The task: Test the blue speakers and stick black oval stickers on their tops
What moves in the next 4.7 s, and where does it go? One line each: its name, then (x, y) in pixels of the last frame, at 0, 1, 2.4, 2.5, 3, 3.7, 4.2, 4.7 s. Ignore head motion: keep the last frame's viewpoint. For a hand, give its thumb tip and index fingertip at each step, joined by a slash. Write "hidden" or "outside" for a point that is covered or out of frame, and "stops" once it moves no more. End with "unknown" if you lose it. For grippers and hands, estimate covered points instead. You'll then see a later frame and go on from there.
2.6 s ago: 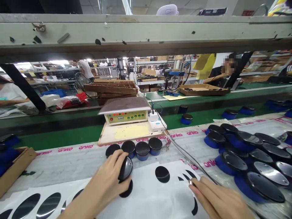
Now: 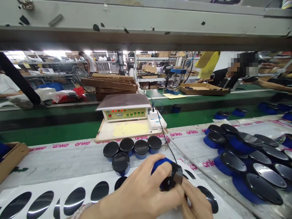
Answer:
blue speaker with black top: (167, 174) (157, 159) (155, 168) (155, 169) (156, 176) (155, 170) (147, 164) (145, 172)
blue speaker with black top: (176, 108) (176, 108) (176, 108) (176, 108) (176, 108) (176, 108) (176, 108) (150, 148)
black charging cable with plug: (183, 181) (206, 193) (186, 173) (192, 176) (194, 181) (194, 108) (167, 103) (171, 128)
left hand: (171, 191)/(179, 188) (163, 169)/(154, 134) (158, 175)/(158, 148) (159, 178)/(158, 147) (157, 180)/(161, 152) (150, 175)/(157, 161) (149, 178)/(150, 147) (133, 127)/(157, 134)
right hand: (178, 190)/(171, 184) (204, 189)/(198, 200) (167, 172)/(178, 181) (170, 172)/(181, 184) (173, 178)/(186, 192) (186, 112)/(189, 110) (163, 100)/(165, 99) (154, 142)/(166, 144)

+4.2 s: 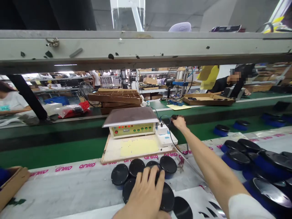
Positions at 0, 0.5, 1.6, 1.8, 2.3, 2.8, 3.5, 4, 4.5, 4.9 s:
blue speaker with black top: (165, 198) (181, 186) stops
blue speaker with black top: (167, 121) (166, 172) (177, 190) (183, 195) (181, 203) (143, 165) (158, 198) (150, 145) stops
blue speaker with black top: (266, 194) (266, 194) (266, 194) (266, 194) (266, 194) (266, 194) (266, 194) (266, 194) (271, 195) (232, 180)
black charging cable with plug: (175, 117) (204, 165) outside outside outside outside (228, 197) (230, 198) outside (230, 200)
left hand: (169, 218)/(165, 172) (153, 157)/(181, 166) outside/(201, 198) outside outside/(185, 185) (182, 201)/(172, 163) outside/(171, 187) (163, 155)/(158, 139) outside/(271, 182) outside/(255, 164)
right hand: (171, 115)/(173, 113) (185, 182)/(202, 186) (200, 199)/(196, 209) (206, 208)/outside outside outside (232, 203)/(223, 203) (231, 203)/(223, 206) outside (230, 204)/(221, 205)

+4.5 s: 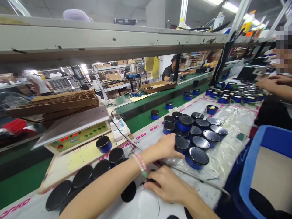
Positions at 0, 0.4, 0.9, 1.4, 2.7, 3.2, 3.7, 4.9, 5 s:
blue speaker with black top: (181, 145) (139, 151) (84, 205) (78, 213) outside outside (96, 205) (103, 195) (103, 195)
blue speaker with black top: (155, 114) (155, 114) (155, 114) (155, 114) (155, 114) (155, 114) (155, 114) (88, 183) (86, 184)
black charging cable with plug: (150, 180) (150, 164) (109, 196) (99, 206) (117, 211) (141, 164) (154, 137) (57, 206) (58, 206)
left hand: (183, 158)/(177, 137) (142, 158)/(142, 135) (43, 205)/(83, 195) outside/(68, 190) outside outside outside/(80, 177) outside/(44, 178) outside/(43, 181)
right hand: (146, 184)/(150, 187) (148, 168)/(146, 171) (102, 208)/outside (88, 217)/outside outside unknown

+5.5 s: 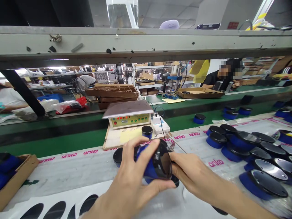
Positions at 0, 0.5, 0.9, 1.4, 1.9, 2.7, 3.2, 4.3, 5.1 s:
blue speaker with black top: (155, 161) (163, 168) (163, 175) (173, 212) (174, 185) stops
blue speaker with black top: (118, 156) (118, 156) (118, 156) (118, 156) (120, 159) (107, 161) (98, 154) (82, 169) (82, 169)
blue speaker with black top: (135, 151) (135, 151) (135, 151) (135, 151) (135, 151) (135, 151) (135, 151) (113, 158) (101, 159)
black charging cable with plug: (173, 161) (180, 171) (183, 172) (212, 139) (222, 160) stops
left hand: (167, 179)/(157, 145) (156, 174)/(175, 181) (169, 195)/(173, 165) outside/(176, 193) (132, 178)/(124, 161) (115, 165)/(112, 149) (101, 162)/(97, 146) (115, 165)/(104, 146) (124, 178)/(127, 161)
right hand: (172, 161)/(168, 169) (177, 172)/(174, 180) (179, 182)/(178, 191) (215, 139)/(213, 143) (169, 155)/(163, 144) (107, 162)/(100, 154) (116, 150)/(118, 139) (102, 155)/(100, 154) (149, 184)/(147, 159)

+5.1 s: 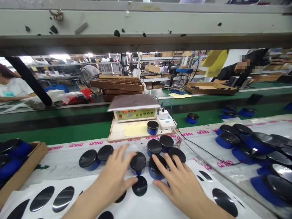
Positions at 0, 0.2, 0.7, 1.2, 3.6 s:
blue speaker with black top: (138, 163) (138, 151) (133, 141) (140, 144) hidden
blue speaker with black top: (153, 128) (153, 128) (153, 128) (170, 127) (182, 143)
blue speaker with black top: (157, 166) (154, 165) (132, 156) (135, 156) (135, 156)
blue speaker with black top: (192, 119) (192, 119) (192, 119) (192, 119) (146, 155)
black charging cable with plug: (237, 164) (237, 164) (237, 164) hidden (164, 149)
left hand: (129, 171)/(132, 155) (137, 161)/(147, 144) (130, 143)/(138, 134) (146, 153)/(143, 135) (141, 133)/(148, 134)
right hand: (155, 179)/(154, 155) (151, 176)/(148, 159) (130, 161)/(130, 146) (166, 126)/(163, 119) (177, 155)/(166, 145)

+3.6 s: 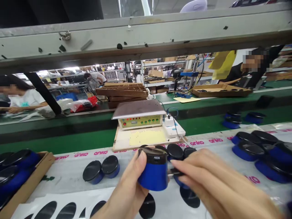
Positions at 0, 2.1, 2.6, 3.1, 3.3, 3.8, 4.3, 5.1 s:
blue speaker with black top: hidden (146, 153) (146, 153) (146, 153) (145, 153) (143, 142) (135, 177) (110, 166)
blue speaker with black top: (153, 168) (126, 139) (223, 178) (210, 178) stops
left hand: (146, 150)/(155, 148) (138, 143)/(128, 123) (245, 202)/(231, 173) (141, 183)/(142, 156) (142, 180)/(143, 159) (144, 176)/(129, 148) (138, 204)/(130, 165) (79, 182)/(70, 165)

